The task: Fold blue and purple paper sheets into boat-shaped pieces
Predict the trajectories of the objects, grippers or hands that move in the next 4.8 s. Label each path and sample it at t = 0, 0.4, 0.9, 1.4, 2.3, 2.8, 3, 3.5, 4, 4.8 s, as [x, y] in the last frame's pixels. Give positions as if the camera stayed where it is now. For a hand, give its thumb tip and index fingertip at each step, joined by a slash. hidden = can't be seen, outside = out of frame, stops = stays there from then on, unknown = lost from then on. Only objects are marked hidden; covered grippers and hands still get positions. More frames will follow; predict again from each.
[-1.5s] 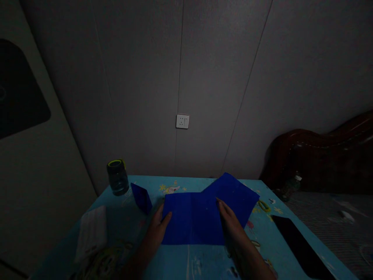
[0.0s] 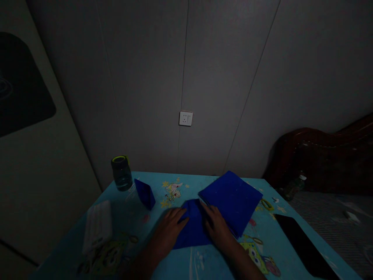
blue paper sheet: [193, 224] [189, 227] [191, 235] [191, 233] [193, 231] [195, 230] [195, 230] [200, 210] [200, 211] [201, 222]
left hand: [178, 226]/[191, 219] [184, 229]/[189, 219] [186, 264]/[197, 237] [186, 236]/[192, 234] [185, 233]/[186, 210] [188, 229]/[188, 213] [188, 228]/[186, 215] [177, 210]/[174, 205] [177, 210]/[177, 203] [178, 210]/[180, 207]
right hand: [209, 221]/[201, 201] [204, 233]/[187, 223] [200, 266]/[194, 235] [203, 237]/[199, 242] [210, 228]/[207, 217] [216, 219]/[214, 212] [216, 220]/[212, 219] [222, 213]/[217, 216] [221, 214]/[217, 211] [222, 218]/[219, 215]

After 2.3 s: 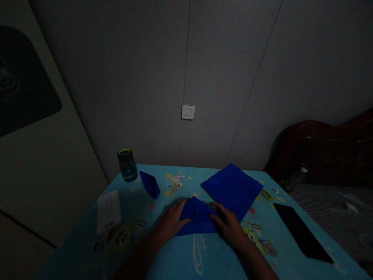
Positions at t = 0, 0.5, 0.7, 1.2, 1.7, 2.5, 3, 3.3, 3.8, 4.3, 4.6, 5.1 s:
blue paper sheet: [196, 217] [197, 216] [198, 216] [203, 199] [203, 200] [203, 209] [202, 207] [203, 214] [203, 213] [201, 214] [200, 222] [204, 210]
left hand: [188, 220]/[190, 199] [192, 215]/[191, 202] [191, 215]/[189, 204] [181, 198]/[178, 194] [181, 198]/[181, 193] [182, 198]/[183, 196] [182, 197]/[178, 189] [184, 200]/[184, 200] [180, 197]/[180, 198] [180, 199]/[182, 195] [181, 205]/[179, 203] [179, 203]/[178, 212]
right hand: [212, 215]/[209, 205] [218, 207]/[215, 201] [217, 207]/[214, 207] [223, 201]/[219, 204] [223, 202]/[218, 200] [223, 206]/[221, 204] [224, 203]/[228, 190] [223, 208]/[218, 205] [230, 214]/[218, 206] [223, 211]/[216, 203] [222, 219]/[215, 211] [233, 207]/[217, 209]

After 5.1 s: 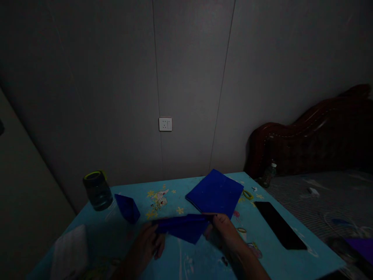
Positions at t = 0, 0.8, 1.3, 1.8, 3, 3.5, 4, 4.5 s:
blue paper sheet: [186, 226] [185, 223] [186, 232] [179, 227] [179, 217] [186, 211] [181, 210] [182, 205]
left hand: [158, 224]/[159, 235] [160, 218]/[160, 231] [164, 223]/[164, 217] [157, 215]/[149, 215] [157, 219]/[157, 219] [160, 217]/[160, 216] [160, 215]/[156, 213] [161, 219]/[159, 209]
right hand: [214, 215]/[201, 221] [211, 214]/[202, 220] [207, 217]/[203, 212] [199, 228]/[198, 219] [207, 216]/[205, 230] [204, 215]/[208, 225] [204, 214]/[205, 215] [203, 218]/[202, 212]

